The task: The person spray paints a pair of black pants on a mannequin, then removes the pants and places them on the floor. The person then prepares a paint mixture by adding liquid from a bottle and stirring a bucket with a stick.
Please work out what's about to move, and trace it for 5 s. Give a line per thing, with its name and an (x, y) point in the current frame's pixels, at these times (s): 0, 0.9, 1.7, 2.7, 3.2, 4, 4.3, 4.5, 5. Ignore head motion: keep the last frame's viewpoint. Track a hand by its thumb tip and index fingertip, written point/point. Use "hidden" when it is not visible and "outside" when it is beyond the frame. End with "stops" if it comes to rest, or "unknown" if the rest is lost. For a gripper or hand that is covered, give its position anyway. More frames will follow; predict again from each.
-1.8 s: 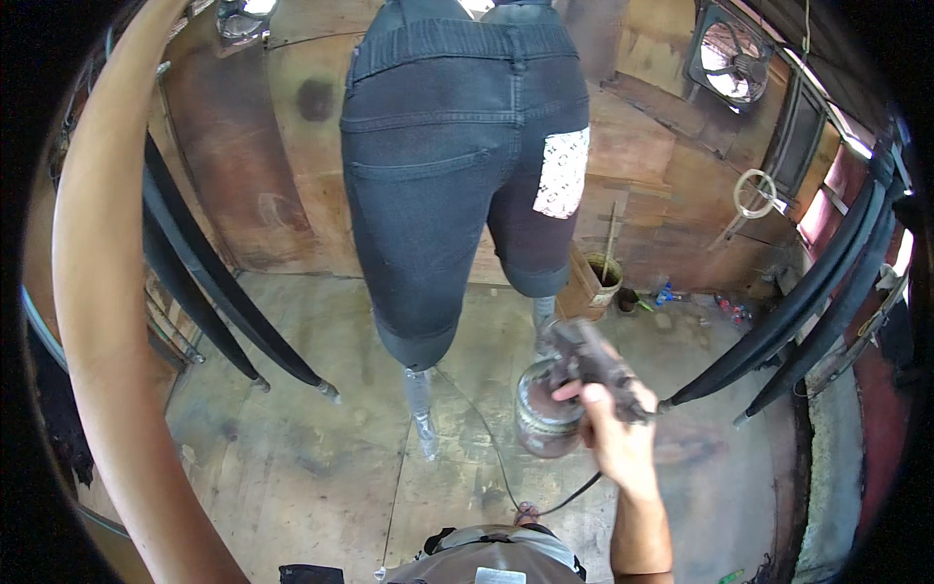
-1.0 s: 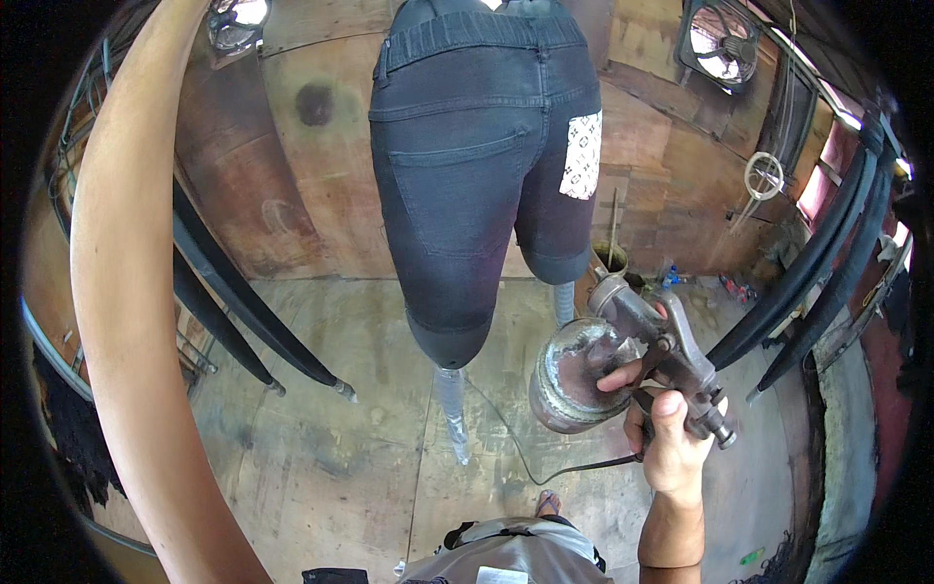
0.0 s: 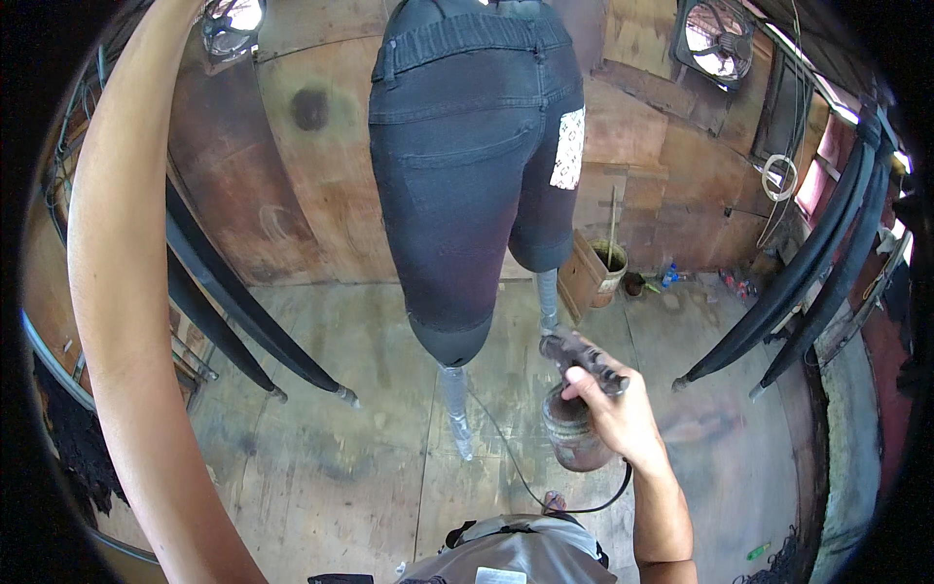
metal spray gun with paint cup: (581, 400) (626, 410) (662, 375) (665, 306) (689, 276) (667, 370) (620, 378) (641, 337) (593, 387)
black denim shorts with white patterned pocket: (474, 175) (509, 141) (512, 179) (499, 165) (499, 160) (503, 165) (508, 169) (505, 174) (489, 180)
black inflatable mannequin legs: (486, 219) (514, 167) (520, 207) (510, 185) (503, 183) (505, 192) (514, 194) (507, 201) (493, 216)
left hand: outside outside outside (408, 11)/outside (392, 12)/(389, 14) (388, 12)/(378, 27) (423, 5)/(425, 9) (437, 12)/(426, 10) (458, 7)/outside
right hand: (570, 375)/(576, 348) (615, 397)/(616, 376) (662, 366)/(664, 343) (655, 295)/(651, 273) (692, 289)/(685, 265) (647, 353)/(647, 334) (613, 368)/(609, 336) (654, 359)/(647, 301) (588, 375)/(597, 331)

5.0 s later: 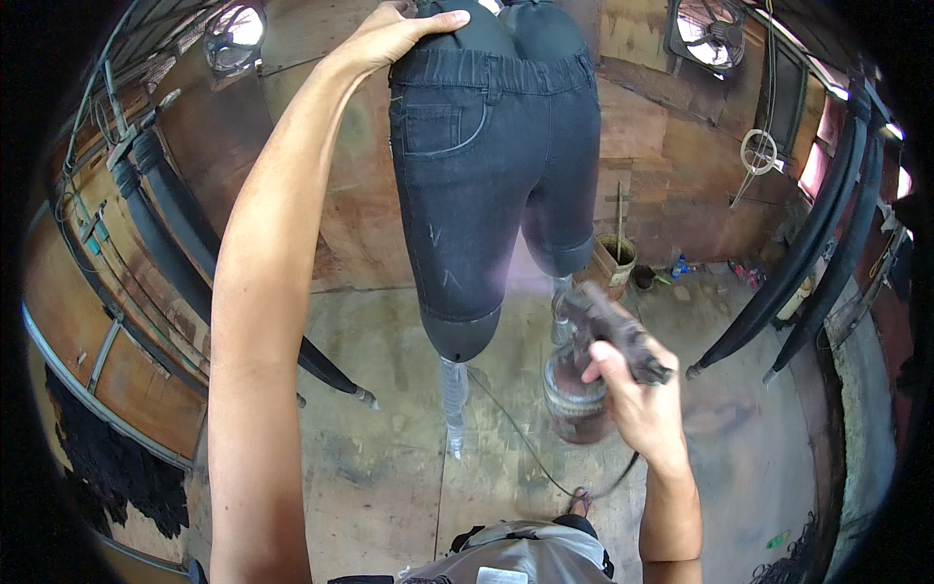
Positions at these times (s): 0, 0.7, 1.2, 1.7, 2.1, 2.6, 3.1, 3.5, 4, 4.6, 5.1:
metal spray gun with paint cup: (595, 358) (654, 289) (663, 386) (746, 261) (740, 255) (724, 259) (717, 250) stops
black denim shorts with white patterned pocket: (493, 178) (479, 173) (484, 174) (487, 164) (499, 177) (545, 203) (540, 160) (481, 160) stops
black inflatable mannequin legs: (499, 212) (484, 209) (489, 202) (493, 180) (501, 189) (537, 197) (536, 170) (488, 180) stops
wide paintbrush with wooden handle: hidden hidden hidden hidden hidden outside outside outside outside (640, 97) (624, 162)
left hand: (454, 19)/(411, 13) (502, 17)/(411, 7) (477, 19)/(423, 12) (454, 25)/(378, 17) (480, 22)/(391, 10) (552, 16)/outside (499, 15)/outside (411, 107)/(368, 60) (458, 360)/(379, 319) (476, 345)/(399, 293) (476, 329)/(403, 291)
right hand: (593, 351)/(600, 312) (661, 319)/(659, 277) (649, 358)/(644, 345) (748, 242)/(735, 247) (727, 220)/(718, 233) (720, 220)/(707, 224) (769, 235)/(787, 211) outside outside (669, 152)/(665, 114) (657, 221)/(646, 181)

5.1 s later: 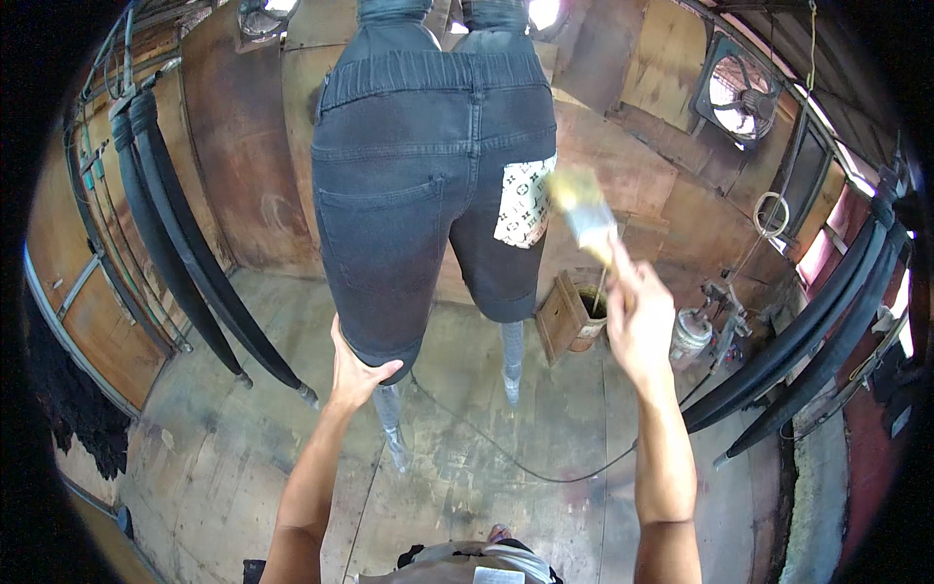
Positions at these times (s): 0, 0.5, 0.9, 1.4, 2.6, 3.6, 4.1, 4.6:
wide paintbrush with wooden handle: (591, 222) (543, 215) (521, 233) (547, 234) (500, 355) (540, 447) (574, 366) outside
left hand: (402, 365)/(339, 309) (401, 374)/(328, 326) (403, 375)/(331, 326) (384, 355)/(338, 299) (396, 366)/(347, 307) unknown
right hand: (617, 294)/(613, 248) (547, 329)/(543, 273) (546, 315)/(537, 260) (575, 299)/(563, 252) (535, 414)/(524, 367) (560, 472)/(555, 449) (601, 404)/(603, 372) outside

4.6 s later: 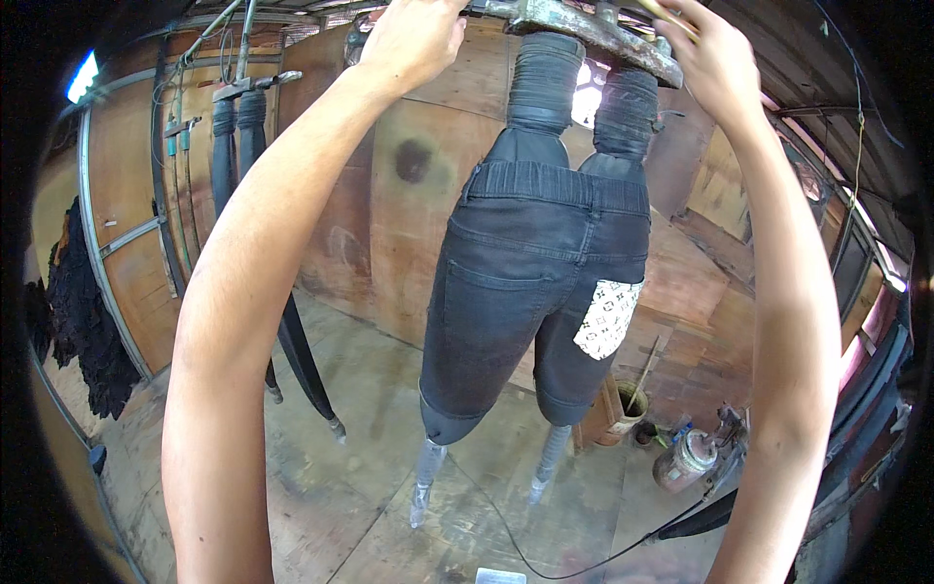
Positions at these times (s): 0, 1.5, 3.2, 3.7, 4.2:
black denim shorts with white patterned pocket: (533, 285) (533, 285) (512, 379) (513, 356) (513, 365)
left hand: (463, 21)/outside (479, 400)/(442, 334) (517, 437)/(452, 398) (454, 393)/(442, 389) (449, 401)/(430, 402)
right hand: (670, 27)/(660, 2) (574, 565)/(579, 551) (616, 346)/(609, 353) (603, 321)/(596, 328) (592, 317)/(585, 325)

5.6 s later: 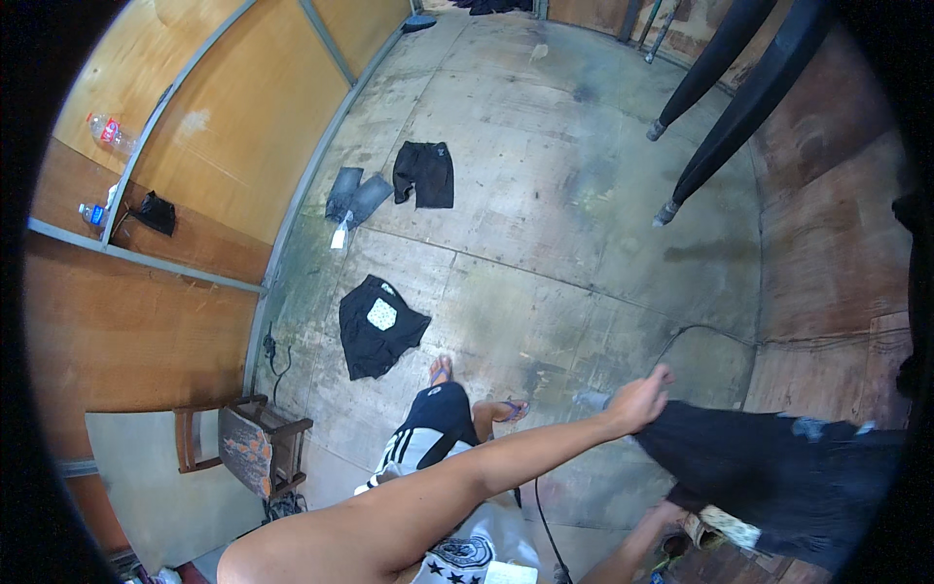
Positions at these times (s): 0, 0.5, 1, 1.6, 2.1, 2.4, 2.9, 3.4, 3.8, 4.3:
black denim shorts with white patterned pocket: (766, 474) (569, 463) (492, 417) (420, 402) (460, 336) (462, 348) (473, 280) (446, 201) stops
left hand: (662, 395)/(663, 374) (516, 379)/(521, 372) (417, 368)/(412, 370) (421, 326)/(416, 338) (372, 370)/(357, 376) (344, 366)/(350, 371) (365, 322)/(372, 325) (362, 396)/(362, 401) (357, 365)/(358, 369) (336, 323)/(336, 324)
right hand: (691, 495)/(680, 492) (573, 434)/(563, 437) (549, 386)/(542, 391) (450, 430)/(448, 439) (461, 271)/(466, 285) (445, 281)/(450, 279) (446, 182)/(454, 180) (535, 347)/(537, 351) (540, 362)/(539, 362) (492, 466)/(503, 457)

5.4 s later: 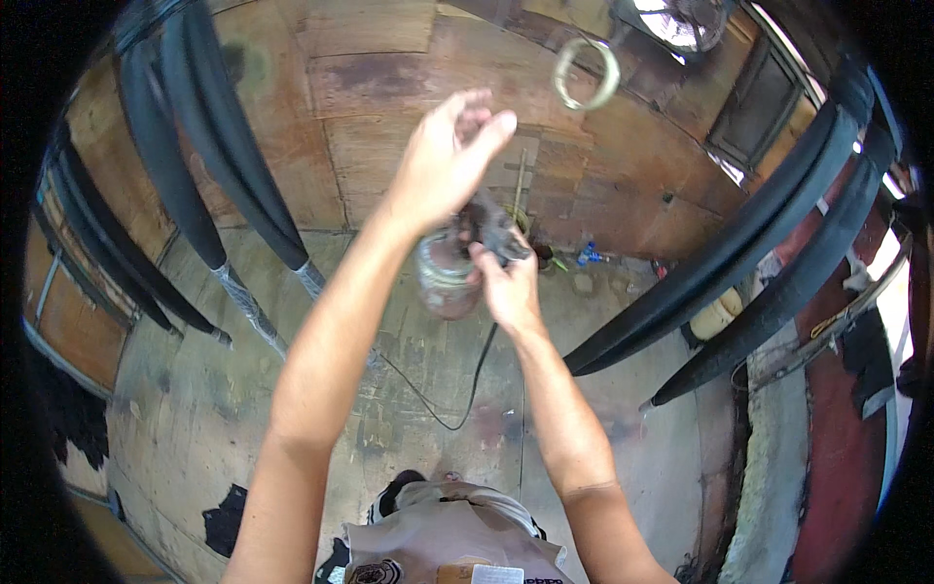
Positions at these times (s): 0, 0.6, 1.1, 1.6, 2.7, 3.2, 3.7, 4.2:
metal spray gun with paint cup: (464, 255) (519, 157) (533, 143) (555, 132) (586, 128) (607, 129) (604, 135) (607, 140)
left hand: (505, 125)/(490, 109) (474, 54)/(472, 68) unknown
right hand: (477, 250)/(480, 223) (519, 158)/(527, 146) (535, 143)/(540, 136) (561, 133)/(560, 122) (601, 128)/(593, 125) (619, 127)/(611, 128) (628, 118)/(617, 121) (625, 138)/(623, 136)

